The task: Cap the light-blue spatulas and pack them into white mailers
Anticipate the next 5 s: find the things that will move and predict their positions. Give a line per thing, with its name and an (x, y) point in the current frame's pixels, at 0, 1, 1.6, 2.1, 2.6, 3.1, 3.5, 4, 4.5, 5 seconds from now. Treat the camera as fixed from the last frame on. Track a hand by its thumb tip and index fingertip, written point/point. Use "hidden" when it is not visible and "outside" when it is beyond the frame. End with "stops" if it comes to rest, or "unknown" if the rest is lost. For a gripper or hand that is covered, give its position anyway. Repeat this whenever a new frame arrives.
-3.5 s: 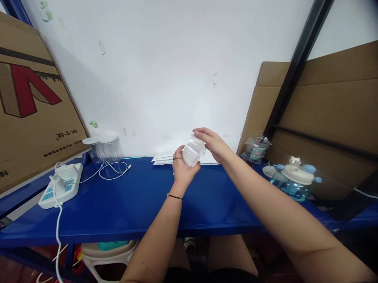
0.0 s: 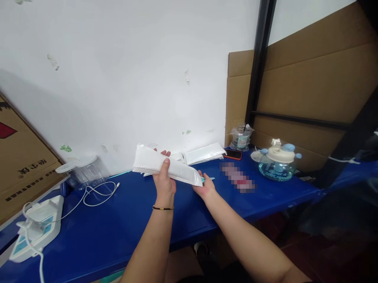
white padded mailer: (167, 166) (131, 184) (128, 199) stops
light-blue spatula: hidden hidden (205, 174) (213, 178) (213, 163) (195, 162) (189, 171) (188, 172) (188, 173) (184, 177)
light-blue spatula: hidden hidden hidden (202, 211) (202, 216) (188, 167) (186, 169) (185, 171) stops
left hand: (167, 159)/(155, 150) (151, 182)/(148, 163) (200, 199)/(195, 176) (189, 195)/(189, 182) (205, 208)/(198, 203) (189, 164)/(189, 168) (187, 173)/(186, 174) (182, 174)/(183, 174) stops

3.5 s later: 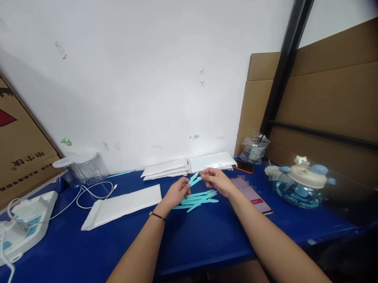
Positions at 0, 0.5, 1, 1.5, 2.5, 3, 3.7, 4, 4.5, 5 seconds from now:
light-blue spatula: (194, 182) (193, 183) (192, 184) (187, 187) hidden hidden hidden hidden hidden hidden
left hand: (192, 185)/(191, 185) (186, 184)/(186, 185) (184, 183)/(186, 185) (185, 186)/(186, 183) (179, 190)/(179, 185) (180, 189)/(180, 189) (190, 189)/(190, 190) (182, 185)/(183, 187) (192, 191)/(193, 190) (182, 187)/(183, 182)
right hand: (201, 176)/(200, 175) (209, 178)/(210, 179) (208, 172)/(208, 174) (212, 185)/(212, 185) (212, 182)/(211, 183) (203, 185)/(203, 187) (206, 194)/(207, 193) (207, 188)/(208, 187) (213, 203)/(214, 199) (210, 186)/(211, 184)

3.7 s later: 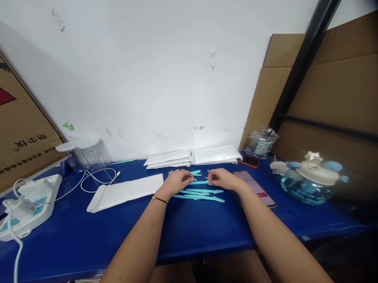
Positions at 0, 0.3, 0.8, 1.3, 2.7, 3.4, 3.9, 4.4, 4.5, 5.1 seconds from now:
light-blue spatula: hidden hidden hidden hidden hidden (194, 186) (191, 171) (190, 169) (192, 169) (194, 172)
left hand: (194, 179)/(193, 179) (185, 175)/(186, 177) (196, 180)/(196, 180) (185, 177)/(186, 171) (186, 178)/(185, 180) (194, 185)/(192, 185) (190, 173)/(187, 174) (190, 171)/(191, 175) (192, 173)/(193, 176) (191, 172)/(189, 178)
right hand: (209, 185)/(210, 183) (210, 178)/(212, 178) (215, 193)/(217, 190) (213, 177)/(214, 175) (216, 181)/(218, 182) (204, 185)/(205, 187) (211, 167)/(210, 167) (213, 164)/(211, 162) (213, 163)/(211, 161) (209, 168)/(207, 165)

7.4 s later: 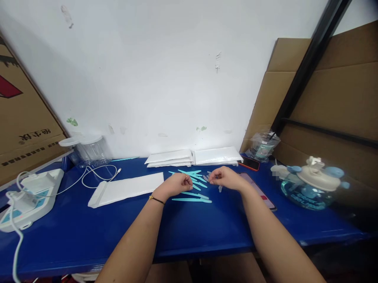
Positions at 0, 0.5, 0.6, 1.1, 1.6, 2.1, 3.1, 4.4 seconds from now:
left hand: (192, 189)/(191, 188) (185, 182)/(184, 184) (185, 181)/(184, 182) (187, 178)/(186, 178) (187, 177)/(185, 178) (192, 190)/(191, 190) (187, 178)/(185, 179) (189, 186)/(187, 186)
right hand: (211, 185)/(211, 184) (215, 184)/(214, 183) (212, 179)/(211, 179) (208, 174)/(208, 172) (210, 172)/(211, 170) (208, 175)/(209, 176) (208, 177)/(209, 177) (210, 178)/(212, 177)

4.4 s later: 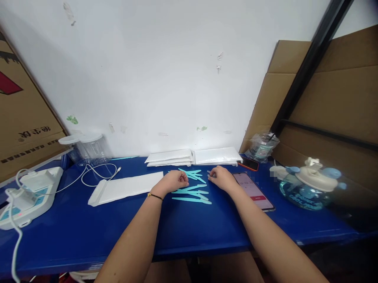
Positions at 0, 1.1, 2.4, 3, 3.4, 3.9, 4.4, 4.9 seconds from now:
left hand: (189, 185)/(187, 185) (186, 168)/(187, 171) (185, 178)/(188, 177) (185, 172)/(185, 175) (188, 172)/(189, 176) (192, 174)/(192, 176) (197, 174)/(199, 177) (192, 181)/(194, 183)
right hand: (210, 177)/(211, 177) (212, 166)/(211, 166) (219, 181)/(220, 181) (206, 171)/(205, 169) (207, 166)/(206, 167) (201, 172)/(202, 175) (201, 175)/(201, 177) (224, 165)/(222, 164)

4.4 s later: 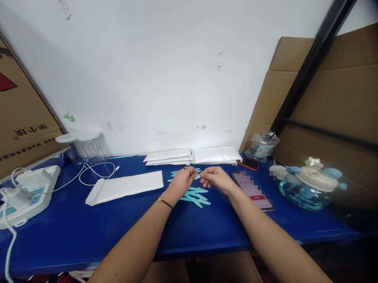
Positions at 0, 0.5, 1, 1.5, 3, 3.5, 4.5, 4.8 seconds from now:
light-blue spatula: hidden hidden hidden hidden (190, 168) (192, 172) (192, 174) (194, 184)
clear plastic cap: hidden (219, 172) (219, 172) (219, 172) (208, 163) (204, 167) (201, 171) (201, 182)
left hand: (196, 173)/(198, 176) (192, 181)/(194, 182) (186, 178)/(185, 177) (187, 177)/(186, 177) (186, 170)/(186, 171) (185, 174)/(187, 176) (187, 176)/(188, 177) (189, 177)/(189, 180)
right hand: (200, 175)/(201, 177) (224, 164)/(222, 163) (224, 182)/(220, 182) (221, 181)/(221, 178) (215, 164)/(214, 163) (212, 169)/(210, 170) (207, 172)/(207, 174) (207, 180)/(205, 180)

